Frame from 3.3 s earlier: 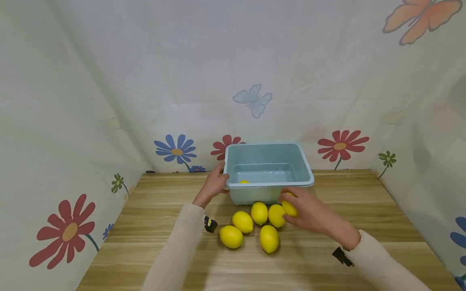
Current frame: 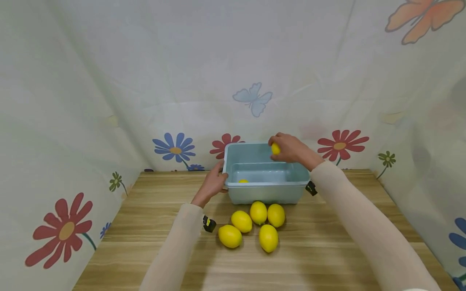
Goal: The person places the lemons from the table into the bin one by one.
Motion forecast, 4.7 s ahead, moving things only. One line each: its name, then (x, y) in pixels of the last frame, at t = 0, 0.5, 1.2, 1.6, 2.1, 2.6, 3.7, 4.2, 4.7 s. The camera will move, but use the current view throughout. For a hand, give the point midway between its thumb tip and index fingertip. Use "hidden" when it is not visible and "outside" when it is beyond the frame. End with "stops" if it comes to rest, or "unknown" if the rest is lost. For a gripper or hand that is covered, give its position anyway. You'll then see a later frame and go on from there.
yellow lemon: (276, 149) (275, 149) (274, 150) (274, 153) (283, 173) stops
right hand: (265, 152) (265, 153) (264, 156) (265, 157) (265, 156) (263, 156) (262, 172) (262, 182) (265, 195)

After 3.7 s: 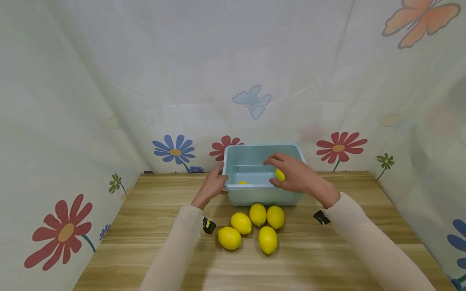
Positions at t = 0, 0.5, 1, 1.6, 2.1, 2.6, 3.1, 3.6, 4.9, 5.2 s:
right hand: (262, 173) (261, 183) (265, 196) (267, 210) (268, 218) (266, 221) (266, 223) (264, 221) stops

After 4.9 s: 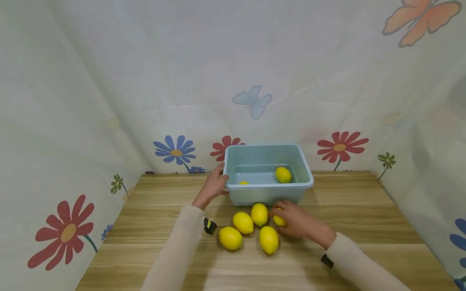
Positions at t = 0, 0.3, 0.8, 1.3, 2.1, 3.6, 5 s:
yellow lemon: (280, 217) (279, 216) (278, 212) (281, 200) (281, 183) (276, 156) (268, 156)
right hand: (268, 220) (267, 219) (266, 216) (269, 205) (268, 186) (265, 159) (260, 161)

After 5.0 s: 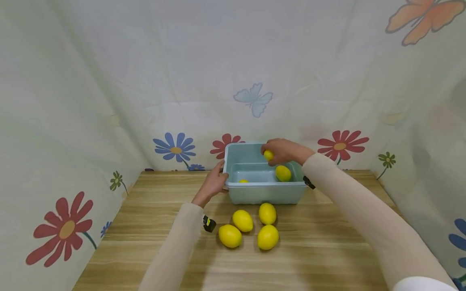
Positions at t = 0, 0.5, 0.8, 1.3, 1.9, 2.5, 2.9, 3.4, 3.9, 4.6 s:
yellow lemon: (269, 154) (268, 157) (269, 172) stops
right hand: (260, 159) (261, 161) (259, 161) (258, 162) (260, 166) (270, 165) (282, 161) (298, 157) (304, 160) (301, 164)

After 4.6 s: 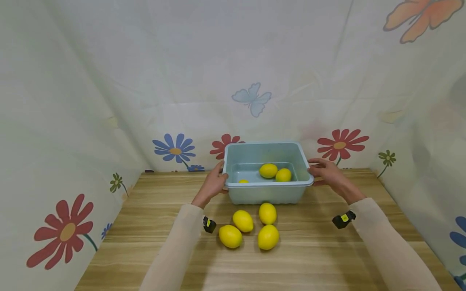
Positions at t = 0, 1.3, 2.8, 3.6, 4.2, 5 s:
yellow lemon: (231, 236) (231, 236) (231, 236) (234, 242) (235, 241) (232, 213)
left hand: (223, 165) (223, 164) (236, 234) (236, 242) (236, 240) (233, 215)

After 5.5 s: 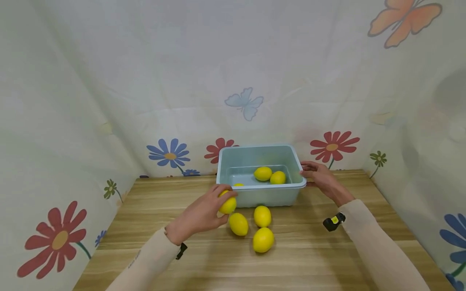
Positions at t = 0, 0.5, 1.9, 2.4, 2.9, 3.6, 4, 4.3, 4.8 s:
yellow lemon: (227, 202) (230, 195) (241, 165) (242, 162) (240, 160) (243, 163) (265, 183) stops
left hand: (229, 204) (230, 196) (241, 167) (241, 164) (239, 162) (245, 164) (248, 162) stops

